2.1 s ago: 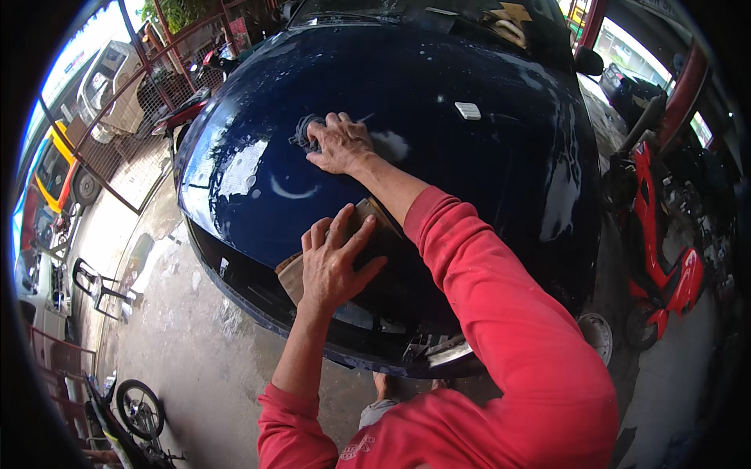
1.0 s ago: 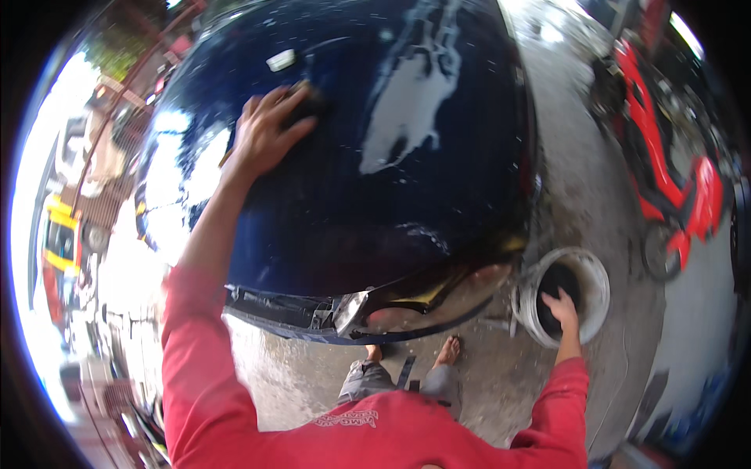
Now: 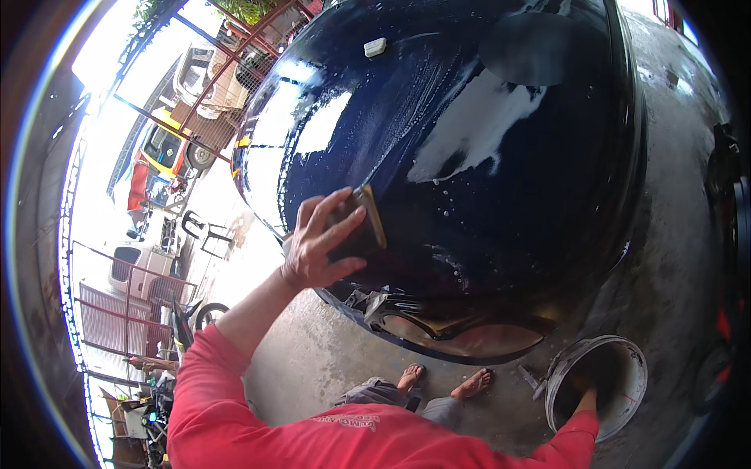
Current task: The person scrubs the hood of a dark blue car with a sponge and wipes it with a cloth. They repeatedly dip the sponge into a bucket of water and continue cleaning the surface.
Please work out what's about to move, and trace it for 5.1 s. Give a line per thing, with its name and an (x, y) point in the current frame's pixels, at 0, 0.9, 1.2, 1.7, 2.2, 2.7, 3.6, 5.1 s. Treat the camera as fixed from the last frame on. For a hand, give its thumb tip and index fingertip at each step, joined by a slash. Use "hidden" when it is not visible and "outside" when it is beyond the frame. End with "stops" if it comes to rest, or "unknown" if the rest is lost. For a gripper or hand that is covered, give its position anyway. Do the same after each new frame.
wooden sanding block with yellow sponge pad: (337, 232) (356, 181) (408, 170) (366, 120) (316, 112) (355, 155) (326, 243) (336, 214)
dark grey cloth: hidden (610, 369) (373, 131) (517, 122) (524, 138) (512, 123) (512, 144) (527, 136)
left hand: (368, 244)/(367, 192) (392, 175)/(384, 134) (461, 199)/(465, 147) (400, 109)/(395, 77) (342, 94)/(339, 75) (397, 176)/(412, 131) (360, 247)/(362, 208) (371, 241)/(374, 196)
right hand: (574, 377)/(575, 373) (611, 386)/(613, 362) (410, 140)/(397, 100) (509, 141)/(527, 94) (533, 149)/(537, 110) (532, 142)/(536, 110) (522, 153)/(533, 120) (531, 153)/(537, 118)

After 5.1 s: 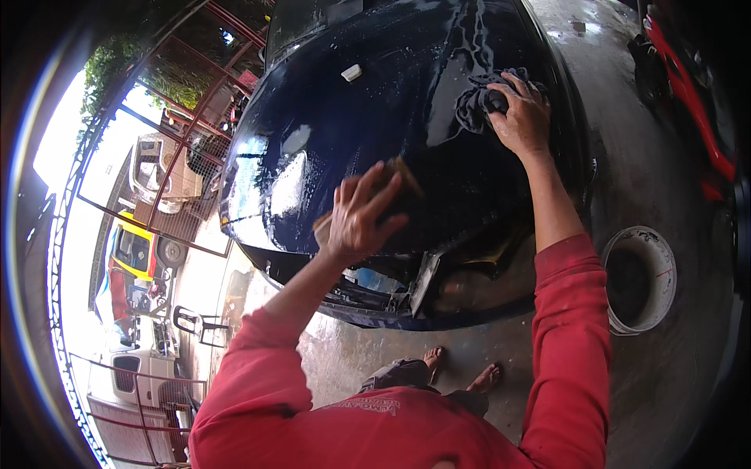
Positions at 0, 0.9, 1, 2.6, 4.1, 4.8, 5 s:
wooden sanding block with yellow sponge pad: (368, 205) (354, 131) (352, 148) (383, 128) (338, 116) (306, 166) (300, 233)
dark grey cloth: (490, 101) (491, 101) (491, 99) (489, 100) (506, 99) (518, 98) (521, 100)
left hand: (405, 221)/(398, 177) (396, 109)/(379, 91) (393, 133)/(376, 111) (426, 127)/(413, 97) (370, 128)/(376, 99) (335, 174)/(333, 143) (321, 244)/(323, 208)
right hand: (498, 112)/(492, 86) (498, 105)/(498, 83) (498, 105)/(497, 84) (487, 106)/(489, 82) (514, 96)/(513, 76) (527, 99)/(522, 78) (530, 100)/(524, 79)

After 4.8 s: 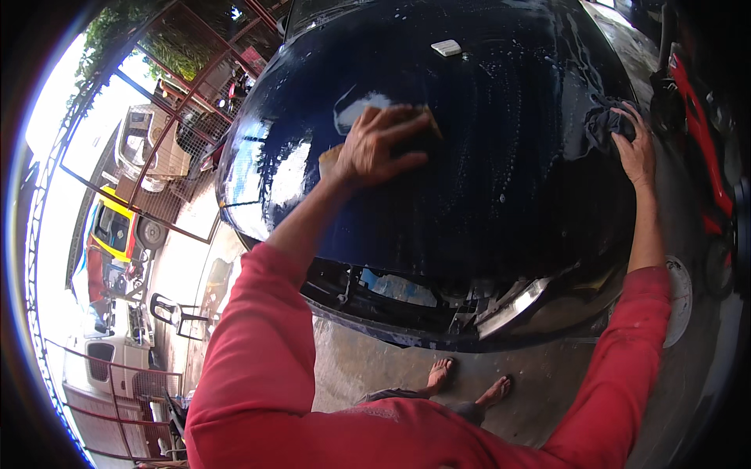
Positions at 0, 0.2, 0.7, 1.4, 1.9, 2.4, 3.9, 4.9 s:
wooden sanding block with yellow sponge pad: (380, 148) (362, 237) (390, 243) (477, 138) (469, 162) (480, 184) (501, 239) (520, 194)
dark grey cloth: (608, 124) (610, 127) (607, 125) (590, 115) (588, 118) (587, 120) (587, 123) (606, 125)
left hand: (420, 165)/(422, 125) (387, 253)/(403, 208) (425, 267)/(451, 220) (517, 144)/(511, 103) (511, 146)/(490, 114) (521, 167)/(506, 134) (527, 249)/(537, 198) (567, 198)/(562, 156)
right hand: (616, 128)/(616, 107) (618, 129)/(616, 108) (610, 124)/(612, 105) (584, 123)/(595, 102) (581, 125)/(593, 102) (581, 126)/(593, 104) (587, 128)/(595, 106) (629, 116)/(651, 98)

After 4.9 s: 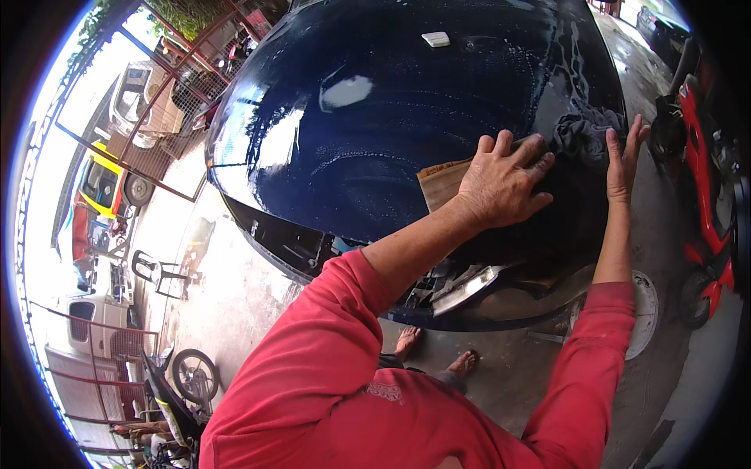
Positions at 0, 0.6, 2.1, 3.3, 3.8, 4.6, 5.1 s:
wooden sanding block with yellow sponge pad: (483, 184) (265, 145) (262, 161) (257, 159) (343, 181) (398, 218) (382, 209)
dark grey cloth: (587, 132) (385, 136) (477, 157) (505, 161) (553, 102) (551, 98) (551, 97)
left hand: (529, 194)/(530, 155) (282, 121)/(269, 112) (278, 129)/(265, 120) (271, 127)/(256, 121) (372, 153)/(351, 132) (423, 195)/(402, 156) (409, 183)/(385, 149)
right hand: (610, 128)/(640, 115) (378, 137)/(384, 123) (332, 193)/(353, 146) (478, 186)/(499, 109) (544, 60)/(548, 45) (544, 52)/(544, 37) (545, 52)/(546, 38)

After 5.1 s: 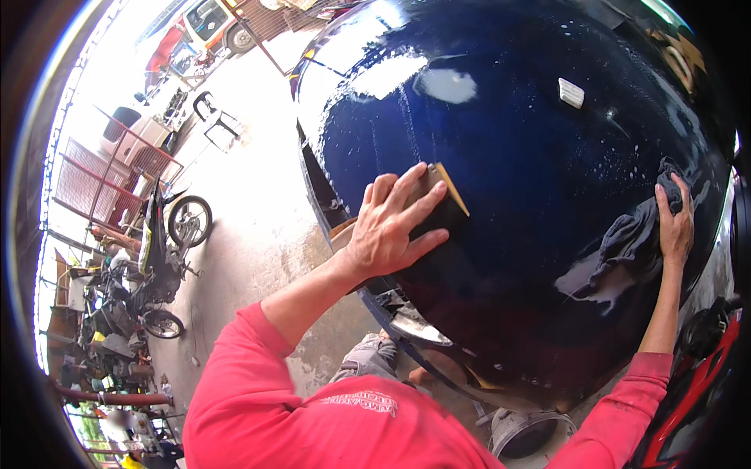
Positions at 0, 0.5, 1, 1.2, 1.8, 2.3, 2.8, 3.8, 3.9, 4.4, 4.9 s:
wooden sanding block with yellow sponge pad: (401, 219) (396, 195) (408, 140) (321, 206) (298, 213) (458, 253) (501, 276) (410, 119) (393, 109) (393, 125) (433, 174)
left hand: (443, 213)/(443, 168) (445, 201)/(453, 155) (436, 169)/(454, 135) (336, 239)/(348, 203) (311, 232)/(314, 188) (497, 205)/(509, 189) (345, 68)/(342, 58) (331, 64)/(339, 59) (330, 63)/(338, 59) (330, 61)/(336, 54) (331, 62)/(338, 51)
right hand: (664, 187)/(675, 174) (668, 191)/(682, 173) (490, 240)/(548, 199) (389, 208)/(457, 170) (352, 212)/(414, 174) (460, 158)/(521, 167) (471, 242)/(554, 262) (410, 112)/(438, 101) (390, 105)/(415, 92) (385, 119)/(400, 103) (424, 153)/(464, 139)

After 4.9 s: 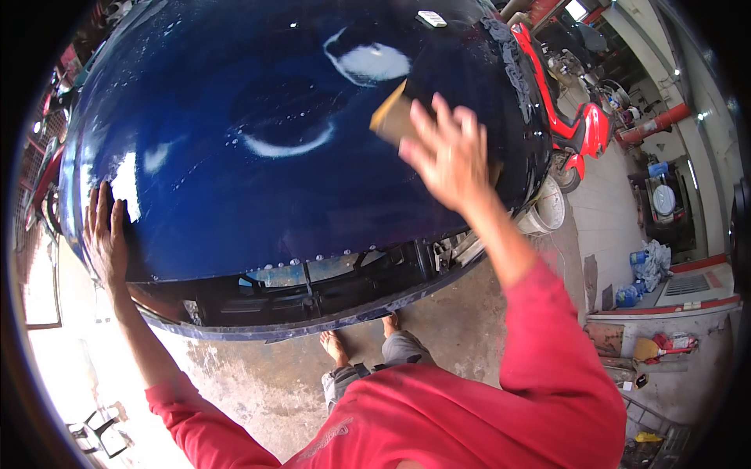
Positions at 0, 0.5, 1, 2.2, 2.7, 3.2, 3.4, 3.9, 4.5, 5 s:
wooden sanding block with yellow sponge pad: (432, 143) (422, 160) (416, 136) (414, 202) (403, 77) (412, 102) (414, 60) (449, 60) (436, 116) (405, 96)
right hand: (403, 138)/(417, 100) (395, 163)/(403, 117) (394, 141)/(400, 99) (393, 225)/(389, 143) (377, 94)/(394, 57) (394, 121)/(403, 79) (389, 69)/(406, 39) (422, 67)/(438, 44) (411, 124)/(421, 90) (381, 112)/(385, 72)

